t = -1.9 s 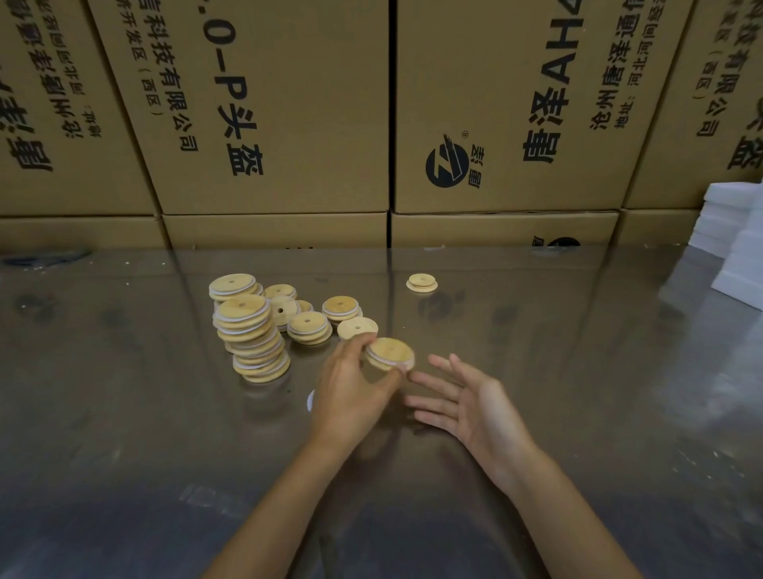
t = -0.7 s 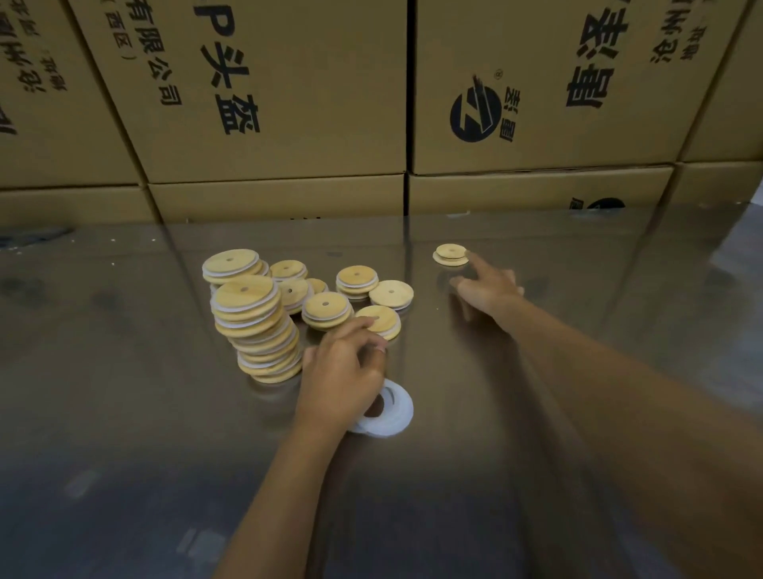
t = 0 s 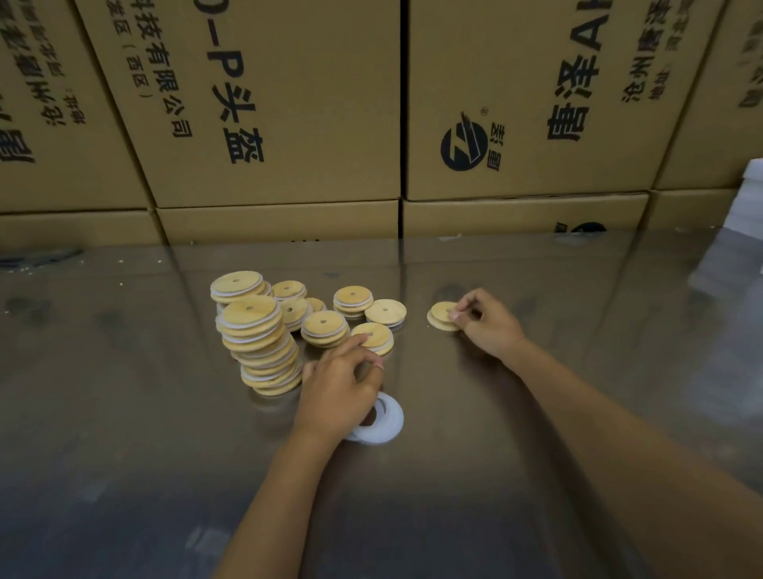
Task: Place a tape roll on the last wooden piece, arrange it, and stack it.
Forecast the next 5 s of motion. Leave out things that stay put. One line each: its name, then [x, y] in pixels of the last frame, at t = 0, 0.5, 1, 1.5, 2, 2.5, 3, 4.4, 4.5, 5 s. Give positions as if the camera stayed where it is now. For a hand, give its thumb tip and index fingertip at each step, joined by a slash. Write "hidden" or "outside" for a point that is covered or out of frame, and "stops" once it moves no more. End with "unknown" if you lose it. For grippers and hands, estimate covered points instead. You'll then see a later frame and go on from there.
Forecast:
round wooden lid with center hole: [447, 316] [475, 373] [481, 417] [491, 429] [492, 414] [471, 410] [459, 415] [477, 387] [474, 383] [460, 381]
translucent white ring: [378, 418] [378, 418] [380, 421] [388, 406] [415, 378] [449, 400] [452, 391] [471, 384] [469, 381] [455, 377]
left hand: [376, 361]/[385, 363] [373, 403]/[383, 386] [373, 399]/[380, 396] [382, 376]/[389, 373] [400, 361]/[405, 359] [431, 376]/[432, 379] [431, 374]/[442, 375] [437, 383]/[447, 359] [437, 378]/[443, 360] [426, 364]/[438, 355]
right hand: [450, 314]/[460, 313] [457, 362]/[462, 353] [458, 363]/[465, 366] [472, 417]/[481, 401] [459, 430]/[482, 389] [455, 403]/[447, 375] [474, 384]/[437, 387] [477, 371]/[461, 362] [473, 377]/[459, 362] [465, 367]/[450, 373]

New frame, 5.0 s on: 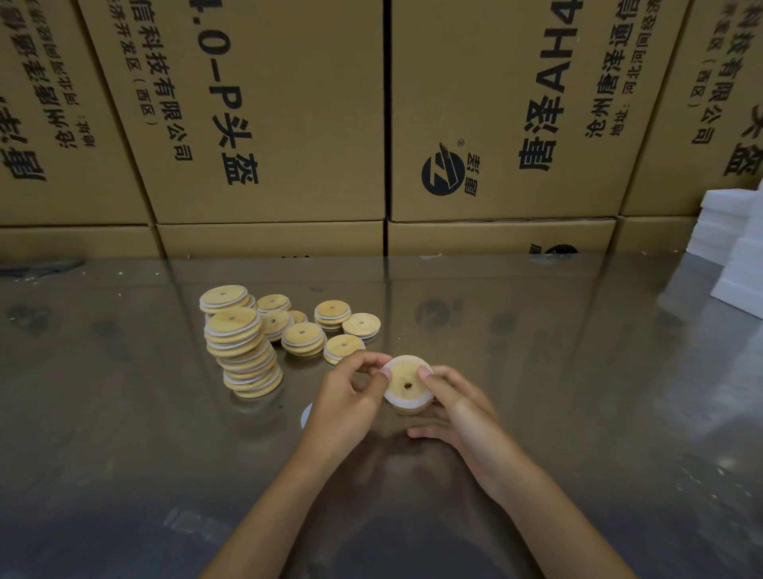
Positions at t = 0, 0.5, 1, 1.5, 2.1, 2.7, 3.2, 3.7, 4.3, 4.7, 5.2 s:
round wooden lid with center hole: [408, 384] [401, 396] [397, 398] [399, 394] [396, 392] [394, 392] [394, 392] [399, 393] [416, 387] [422, 380] [421, 401]
translucent white ring: [408, 382] [404, 393] [398, 395] [400, 392] [400, 386] [396, 388] [396, 387] [400, 390] [413, 390] [419, 384] [418, 403]
left hand: [385, 371]/[395, 363] [385, 372]/[397, 363] [381, 375]/[393, 369] [382, 374]/[388, 371] [379, 370]/[384, 367] [376, 371]/[381, 369] [375, 370]/[380, 369] [384, 372]/[388, 367] [389, 374]/[390, 382] [400, 375]/[398, 380] [398, 385]/[398, 386]
right hand: [417, 373]/[407, 379] [422, 381]/[407, 387] [423, 388]/[411, 388] [416, 395]/[417, 379] [423, 385]/[422, 390] [415, 398]/[418, 396] [409, 407]/[420, 394] [408, 397]/[408, 393] [419, 386]/[414, 384] [425, 378]/[416, 376] [413, 384]/[411, 386]

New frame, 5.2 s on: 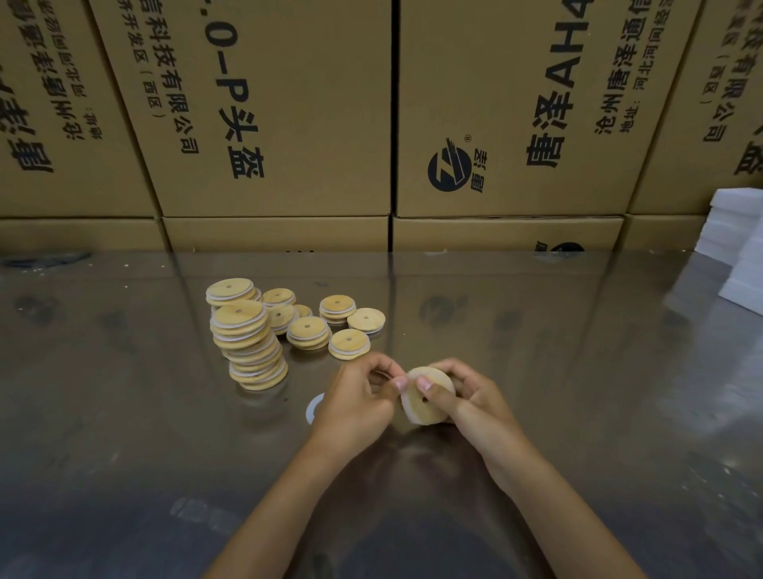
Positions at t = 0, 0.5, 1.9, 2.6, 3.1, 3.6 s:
round wooden lid with center hole: [427, 396] [442, 386] [444, 380] [416, 361] [398, 370] [391, 355]
translucent white ring: [423, 398] [434, 392] [442, 384] [416, 363] [398, 372] [391, 357]
left hand: [403, 380]/[404, 381] [404, 387]/[409, 393] [418, 385]/[427, 385] [402, 367]/[395, 368] [385, 382]/[400, 366] [385, 377]/[381, 352]
right hand: [419, 379]/[417, 381] [442, 367]/[429, 371] [450, 357]/[440, 375] [424, 370]/[426, 386] [416, 389]/[406, 388] [425, 391]/[414, 392]

